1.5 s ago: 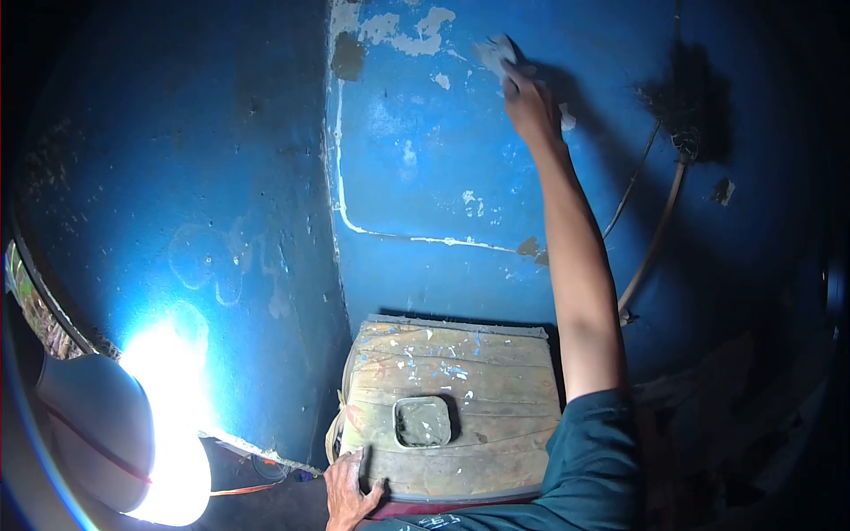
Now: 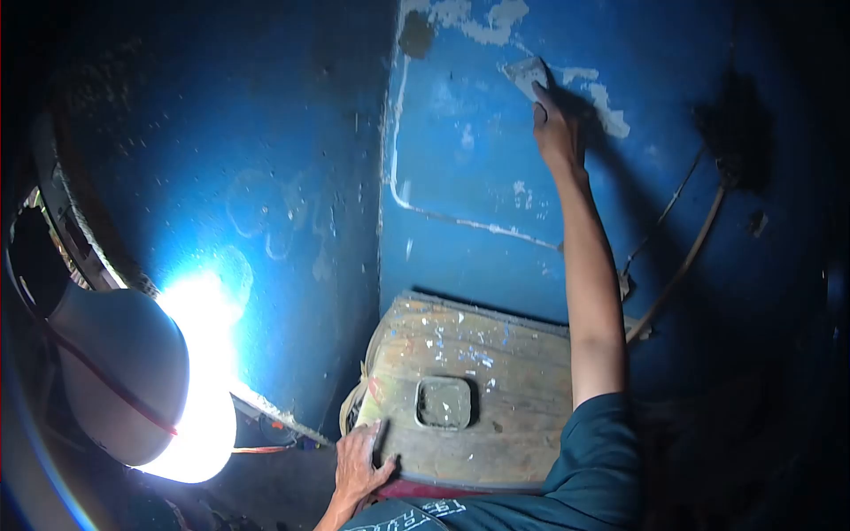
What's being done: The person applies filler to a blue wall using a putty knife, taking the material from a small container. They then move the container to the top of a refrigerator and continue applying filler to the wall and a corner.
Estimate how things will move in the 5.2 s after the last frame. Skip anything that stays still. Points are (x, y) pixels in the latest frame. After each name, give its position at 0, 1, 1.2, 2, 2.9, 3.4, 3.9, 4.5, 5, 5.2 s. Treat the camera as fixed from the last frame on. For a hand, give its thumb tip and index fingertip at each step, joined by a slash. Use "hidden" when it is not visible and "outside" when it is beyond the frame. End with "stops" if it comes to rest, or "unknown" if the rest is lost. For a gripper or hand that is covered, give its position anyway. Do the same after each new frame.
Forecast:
metal putty knife: (531, 82) outside (500, 26) (518, 175) (582, 459) (566, 459) (568, 460) (579, 462) (591, 378) (584, 357)
beige paint-flecked cloth cover: (471, 392) (471, 392) (471, 392) (471, 392) (471, 392) (471, 392) (466, 396) (468, 410) stops
left hand: (393, 459)/(377, 424) (392, 456)/(371, 423) (392, 457)/(372, 425) (395, 461)/(380, 427) (387, 463)/(382, 436) (387, 462)/(382, 435) (393, 470)/(392, 447) (380, 481)/(384, 476) (385, 482)/(387, 476) (387, 478)/(388, 472)
right hand: (536, 100)/(535, 81) (468, 13)/outside (501, 45)/(500, 28) (527, 206)/(534, 165) (564, 472)/(563, 468) (544, 477)/(551, 474) (542, 476)/(557, 475) (557, 478)/(560, 481) (588, 397)/(596, 393) (586, 367)/(592, 365)

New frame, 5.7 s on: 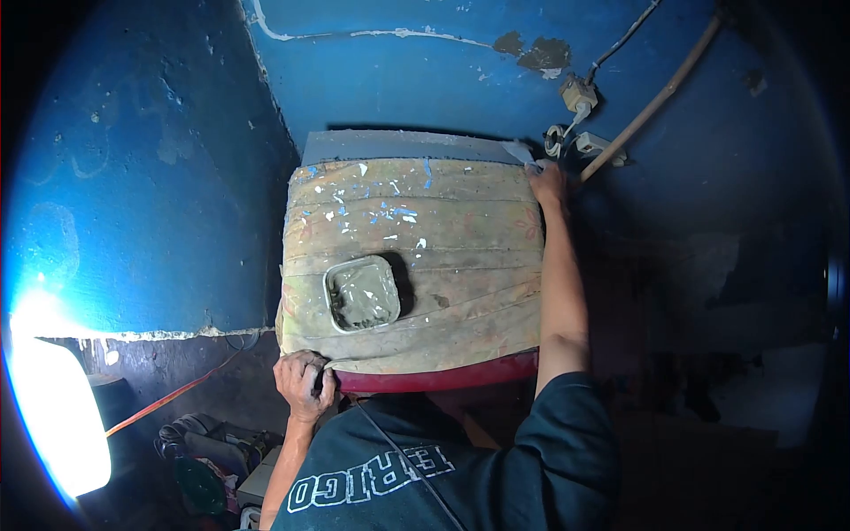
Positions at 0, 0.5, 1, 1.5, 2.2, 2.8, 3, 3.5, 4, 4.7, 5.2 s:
metal putty knife: (525, 157) (536, 167) (510, 151) (450, 139) (326, 121) (367, 100) (407, 106) (516, 180) (534, 247) (523, 269) (531, 259)
left hand: (329, 369)/(321, 364) (329, 367)/(322, 364) (329, 366)/(321, 364) (328, 366)/(321, 365) (328, 368)/(320, 364) (330, 368)/(320, 366) (330, 368)/(320, 367) (328, 370)/(318, 368) (322, 362)/(316, 359) (321, 376)/(314, 367) (358, 353)/(312, 294)
right hand: (528, 164)/(539, 163) (550, 176)/(555, 170) (527, 160)/(527, 152) (473, 146)/(472, 135) (341, 121)/(345, 112) (379, 110)/(385, 115) (413, 126)/(418, 128) (500, 200)/(512, 193) (522, 268)/(538, 257) (512, 286)/(529, 274) (522, 288)/(532, 279)

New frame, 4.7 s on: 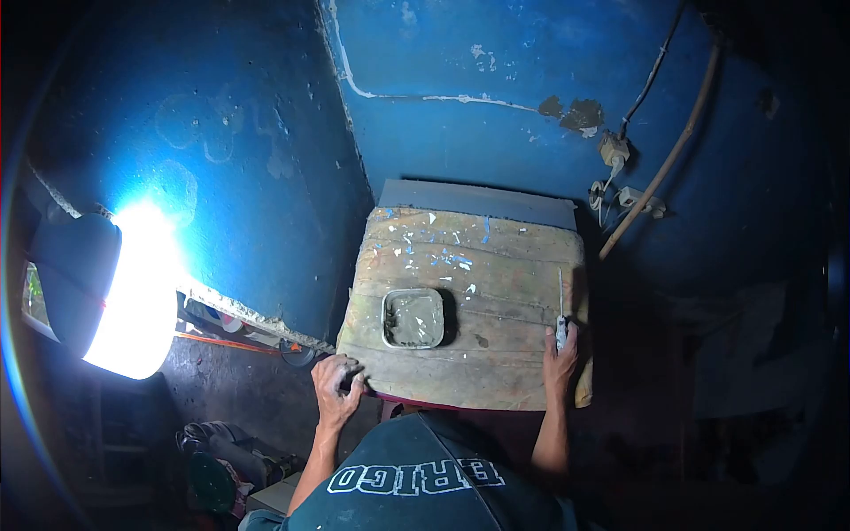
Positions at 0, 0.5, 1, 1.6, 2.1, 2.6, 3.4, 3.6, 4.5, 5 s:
metal putty knife: (560, 316) (566, 304) (510, 288) (352, 186) (361, 178) (362, 178) (365, 179) (351, 152) (345, 116) (385, 114)
left hand: (360, 378)/(356, 369) (397, 365)/(368, 306) (408, 359)/(384, 301) (381, 358)/(366, 330) (380, 355)/(369, 326) stops
right hand: (549, 331)/(567, 322) (554, 330)/(567, 325) (513, 321)/(515, 306) (352, 194)/(353, 187) (366, 182)/(362, 177) (361, 184)/(362, 173) (361, 191)/(358, 192) (354, 166)/(356, 155) (345, 128)/(345, 124) (389, 117)/(391, 116)

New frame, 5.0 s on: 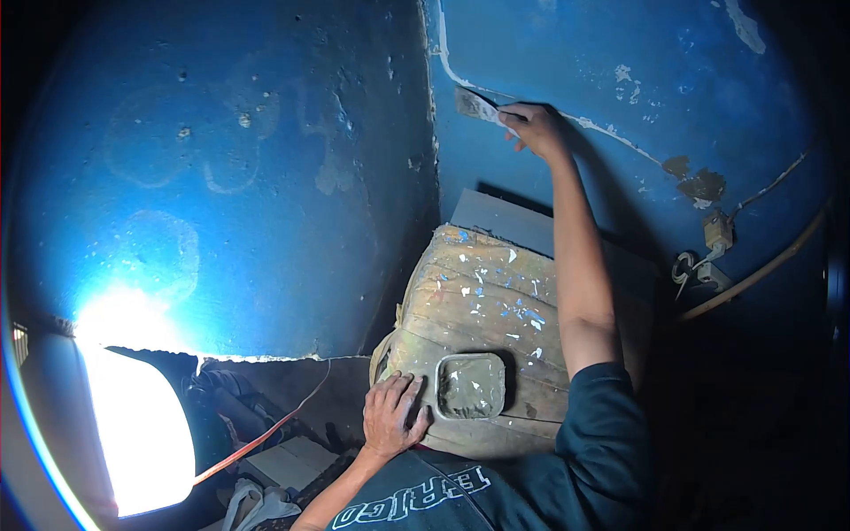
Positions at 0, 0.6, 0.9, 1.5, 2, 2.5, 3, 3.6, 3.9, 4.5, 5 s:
metal putty knife: (483, 109) (463, 115) (467, 108) (456, 128) (464, 143) (458, 150) (461, 159) (449, 170) (457, 165) (447, 169) (407, 162)
right hand: (489, 116)/(489, 113) (476, 125)/(474, 119) (474, 116)/(472, 110) (470, 135)/(469, 128) (472, 150)/(471, 145) (471, 162)/(470, 155) (473, 169)/(471, 163) (467, 167)/(468, 165) (469, 168)/(469, 173) (457, 190)/(453, 176) (409, 193)/(414, 157)

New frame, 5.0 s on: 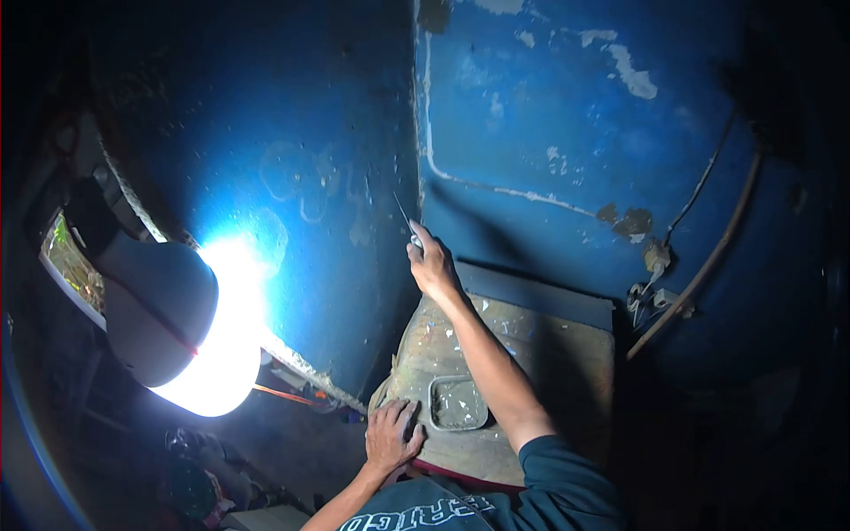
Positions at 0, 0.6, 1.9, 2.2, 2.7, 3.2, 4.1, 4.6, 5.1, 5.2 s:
metal putty knife: (409, 226) (448, 297) (581, 427) (580, 427) (577, 433) (572, 435) stops
left hand: (420, 427)/(414, 404) (417, 434)/(412, 414) (406, 437)/(403, 418) (406, 438)/(403, 420) (405, 439)/(403, 420) (409, 434)/(407, 414) (407, 431)/(406, 408) stops
right hand: (410, 246)/(413, 223) (448, 322)/(448, 309) (564, 441)/(579, 429) (563, 442)/(577, 433) (556, 448)/(572, 441) stops

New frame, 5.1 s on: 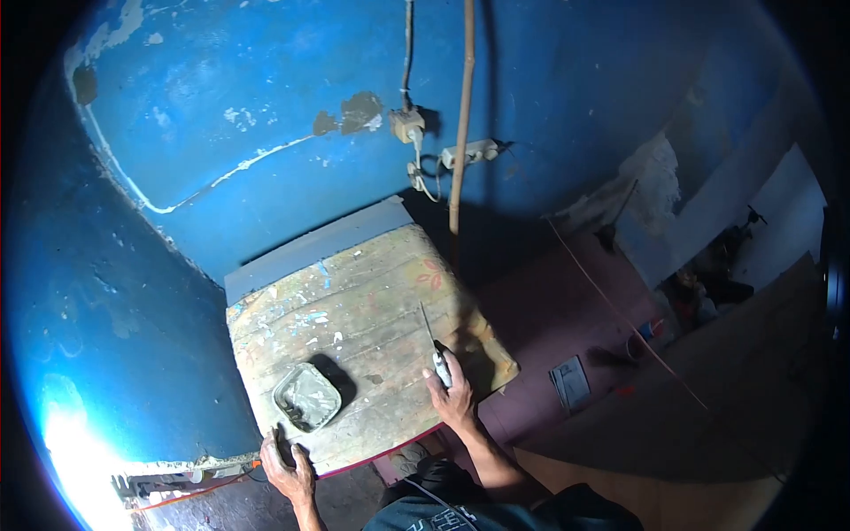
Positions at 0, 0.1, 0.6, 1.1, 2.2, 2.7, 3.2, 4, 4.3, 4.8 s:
metal putty knife: (434, 348) (433, 347) (433, 345) (434, 342) (432, 340) (432, 340) (427, 344) (423, 346) (420, 346) (418, 362)
left hand: (293, 450)/(273, 432) (293, 449)/(274, 432) (298, 450)/(276, 434) (299, 448)/(278, 433) (303, 458)/(281, 438) (298, 454)/(277, 441) (289, 451)/(274, 437) (293, 448)/(286, 448) (289, 449)/(284, 451) (280, 453)/(273, 450)
right hand: (425, 373)/(442, 350) (425, 373)/(442, 350) (425, 372)/(440, 348) (425, 369)/(441, 344) (425, 366)/(444, 342) (425, 369)/(444, 343) (421, 374)/(439, 348) (421, 381)/(437, 352) (424, 384)/(436, 350) (425, 390)/(433, 362)

